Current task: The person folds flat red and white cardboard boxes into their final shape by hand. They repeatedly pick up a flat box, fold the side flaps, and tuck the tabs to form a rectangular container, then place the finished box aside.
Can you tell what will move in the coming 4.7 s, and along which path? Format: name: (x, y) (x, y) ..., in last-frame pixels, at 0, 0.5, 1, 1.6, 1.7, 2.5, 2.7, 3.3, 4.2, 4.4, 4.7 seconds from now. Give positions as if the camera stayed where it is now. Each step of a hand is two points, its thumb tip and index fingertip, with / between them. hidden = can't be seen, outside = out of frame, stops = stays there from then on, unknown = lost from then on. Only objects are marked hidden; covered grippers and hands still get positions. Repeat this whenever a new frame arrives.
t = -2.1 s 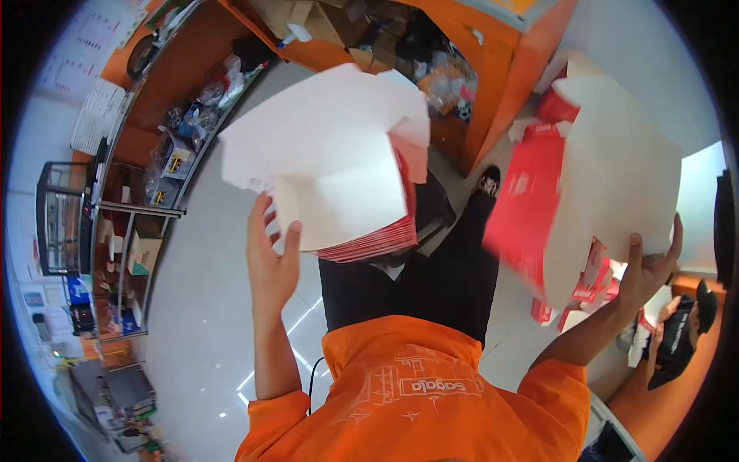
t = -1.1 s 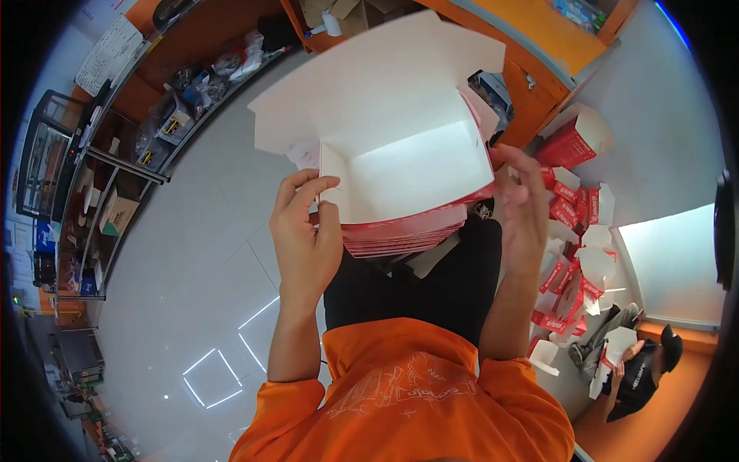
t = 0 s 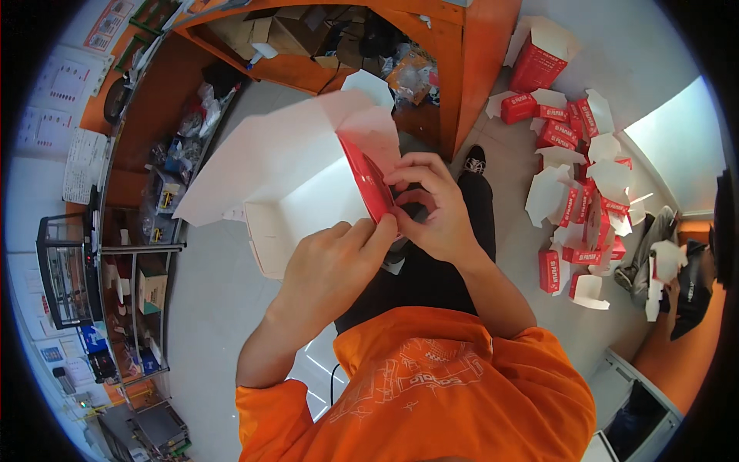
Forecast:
stack of nested red and white boxes: (318, 196) (322, 188) (329, 211) (327, 210) (328, 197) (290, 253) (286, 294) (319, 219) (314, 216) (287, 192) (304, 168)
red and white cardboard box: (312, 196) (316, 187) (323, 211) (321, 209) (328, 197) hidden hidden hidden hidden hidden hidden
red and white cardboard box: hidden hidden (577, 160) (577, 160) (577, 160) (577, 160) (572, 165) (550, 162) (261, 203) (257, 202) (260, 176)
left hand: (368, 247)/(378, 226) (354, 228)/(370, 200) (348, 210)/(352, 203) (343, 211)/(349, 188) (300, 214)/(295, 185) (204, 248)/(207, 251) (193, 294)/(192, 293) (251, 260)/(258, 257) (281, 225)/(269, 210) (304, 242)/(276, 210) (398, 202)/(408, 167)
right hand: (394, 212)/(389, 180) (395, 221)/(384, 196) (377, 185)/(380, 177) (388, 192)/(382, 174) (377, 212)/(368, 191) (532, 195)/(535, 187) (560, 197)/(560, 189) (539, 191)/(542, 186) (336, 260)/(309, 260) (343, 279)/(322, 271) (338, 308)/(325, 302)

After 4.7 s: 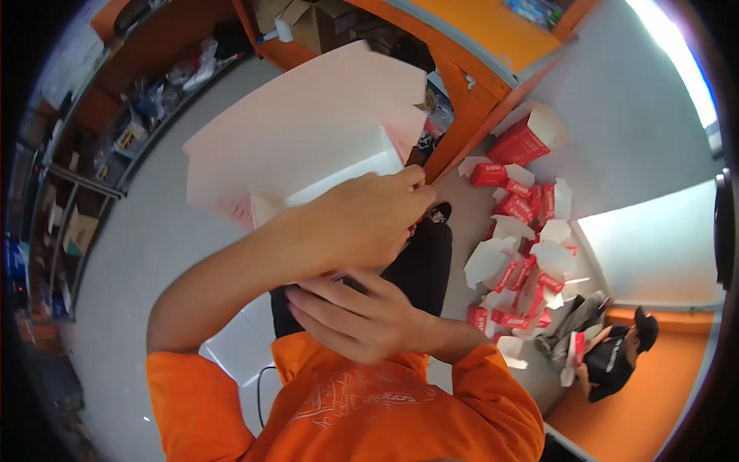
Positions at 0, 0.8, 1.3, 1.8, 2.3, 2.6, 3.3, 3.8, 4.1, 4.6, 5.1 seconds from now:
stack of nested red and white boxes: (329, 167) (336, 188) (335, 209) (341, 229) (330, 241) (331, 242) (321, 230) (331, 224) (325, 231) (326, 219) (336, 189)
red and white cardboard box: (329, 162) (392, 182) (412, 204) (451, 226) (444, 238) (414, 237) (333, 238) (395, 235) (402, 232) hidden hidden
left hand: (402, 231)/(419, 204) (367, 267)/(399, 244) (378, 288)/(397, 267) (386, 297)/(405, 276) (363, 244)/(369, 238) (368, 247)/(373, 239) (260, 240)/(251, 216) (241, 232)/(238, 227) (240, 235)/(242, 251) (234, 243)/(246, 231) (246, 188)/(261, 185)
right hand: (318, 317)/(307, 308) (397, 241)/(401, 214) (406, 258)/(407, 240) (404, 264)/(406, 246) (388, 235)/(399, 231) (391, 237)/(398, 234) (404, 245)/(410, 231) (397, 249)/(409, 241) (396, 238)/(407, 243) (418, 233)/(390, 214) (402, 210)/(385, 187)

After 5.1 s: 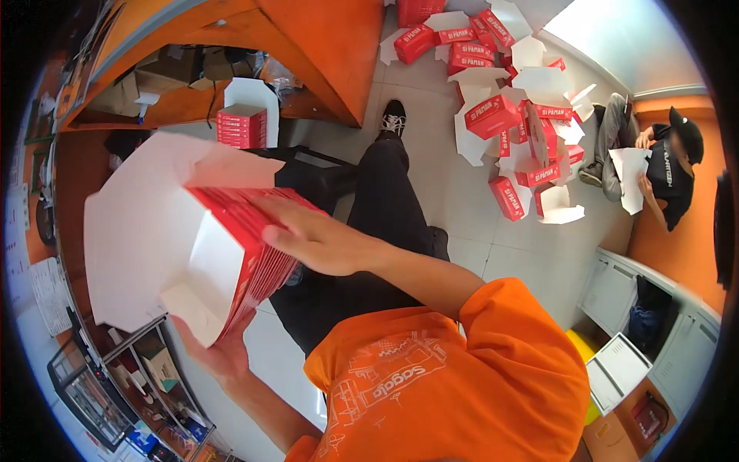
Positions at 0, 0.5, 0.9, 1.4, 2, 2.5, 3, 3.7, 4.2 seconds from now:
stack of nested red and white boxes: (219, 248) (214, 291) (232, 317) (221, 264) (208, 268) (176, 281) (178, 250) (187, 263) (197, 260)
red and white cardboard box: (491, 115) (480, 175) (491, 193) (449, 126) (152, 286) (164, 248) (168, 253) (151, 301) (133, 323)
left hand: (170, 316)/(187, 284) (149, 325)/(164, 324) (149, 339)/(164, 340) (179, 321)/(185, 309) (203, 293)/(190, 274) (217, 312)/(160, 301) (238, 275)/(217, 245) (275, 294)/(265, 267) (198, 253)/(200, 231)
right hand: (267, 228)/(261, 195) (474, 198)/(479, 187) (458, 217)/(461, 206) (462, 162)/(464, 142) (244, 255)/(219, 277) (241, 247)/(185, 177) (251, 214)/(225, 146) (268, 215)/(236, 198) (241, 211)/(235, 193)

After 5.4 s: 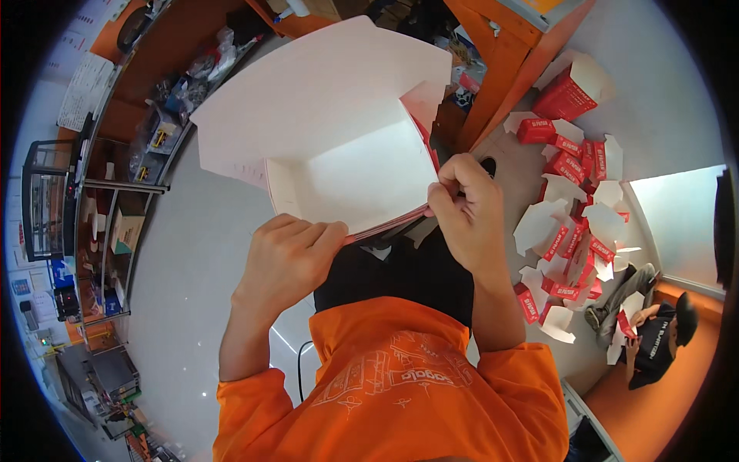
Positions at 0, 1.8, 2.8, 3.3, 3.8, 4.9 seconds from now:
stack of nested red and white boxes: (346, 162) (258, 222) (324, 172) (347, 165) (348, 163) (333, 149)
red and white cardboard box: (542, 231) (538, 235) (453, 176) (358, 137) (353, 144) (332, 149)
left hand: (338, 239)/(330, 241) (190, 189)/(183, 201) (286, 188)/(283, 167) (289, 186)/(287, 162) (288, 186)/(266, 152) (397, 228)/(414, 209)
right hand: (433, 190)/(445, 193) (532, 266)/(537, 260) (439, 269)/(409, 261) (354, 239)/(332, 231) (461, 145)/(448, 119) (424, 182)/(427, 150)

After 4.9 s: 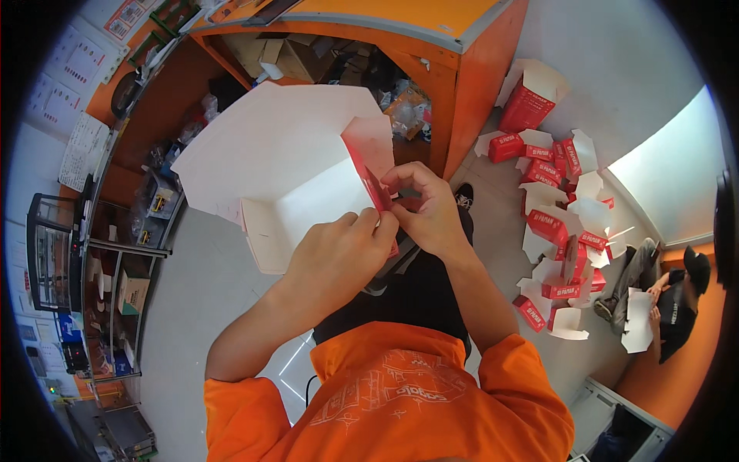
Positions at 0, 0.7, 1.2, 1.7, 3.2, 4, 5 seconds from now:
stack of nested red and white boxes: (306, 191) (316, 207) (312, 208) (318, 201) (274, 297) (283, 303) (330, 252)
red and white cardboard box: (306, 191) (310, 201) (312, 208) (318, 201) hidden hidden hidden
red and white cardboard box: (546, 229) (546, 229) (546, 229) (546, 229) (546, 229) (507, 280) (329, 214)
left hand: (367, 248)/(376, 228) (341, 198)/(346, 190) (347, 208)/(354, 199) (296, 204)/(292, 187) (170, 269)/(179, 275) (180, 278)/(194, 292) (276, 239)/(272, 228)
right hand: (388, 208)/(384, 180) (375, 194)/(379, 179) (371, 183)/(373, 170) (371, 193)/(382, 184) (485, 297)/(485, 287) (475, 285)/(479, 278) (418, 252)/(375, 258)

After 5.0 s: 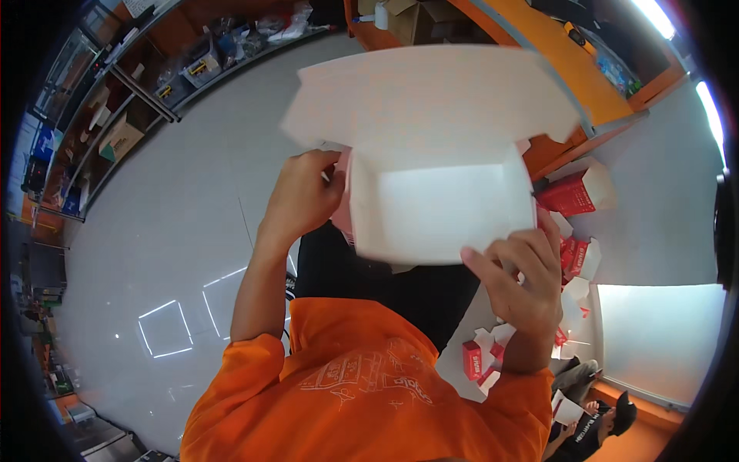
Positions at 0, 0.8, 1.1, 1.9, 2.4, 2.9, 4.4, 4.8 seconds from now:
stack of nested red and white boxes: (387, 214) (402, 173) (402, 160) (410, 161) (408, 167) (409, 183) (396, 176) (396, 172)
red and white cardboard box: (439, 185) (404, 158) (399, 142) (428, 165) (445, 176) (422, 177) (418, 178) (410, 167)
left hand: (343, 170)/(342, 156) (419, 231)/(451, 182) (441, 220)/(486, 193) (425, 246)/(452, 232) (416, 248)/(441, 234) (429, 172)/(446, 171) (306, 222)/(307, 221) (274, 178)/(296, 150)
right hand: (488, 265)/(467, 251) (458, 231)/(461, 209) (460, 214)/(475, 185) (457, 220)/(470, 215) (451, 223)/(462, 215) (455, 196)/(464, 177) (460, 210)/(471, 187) (483, 214)/(456, 161)

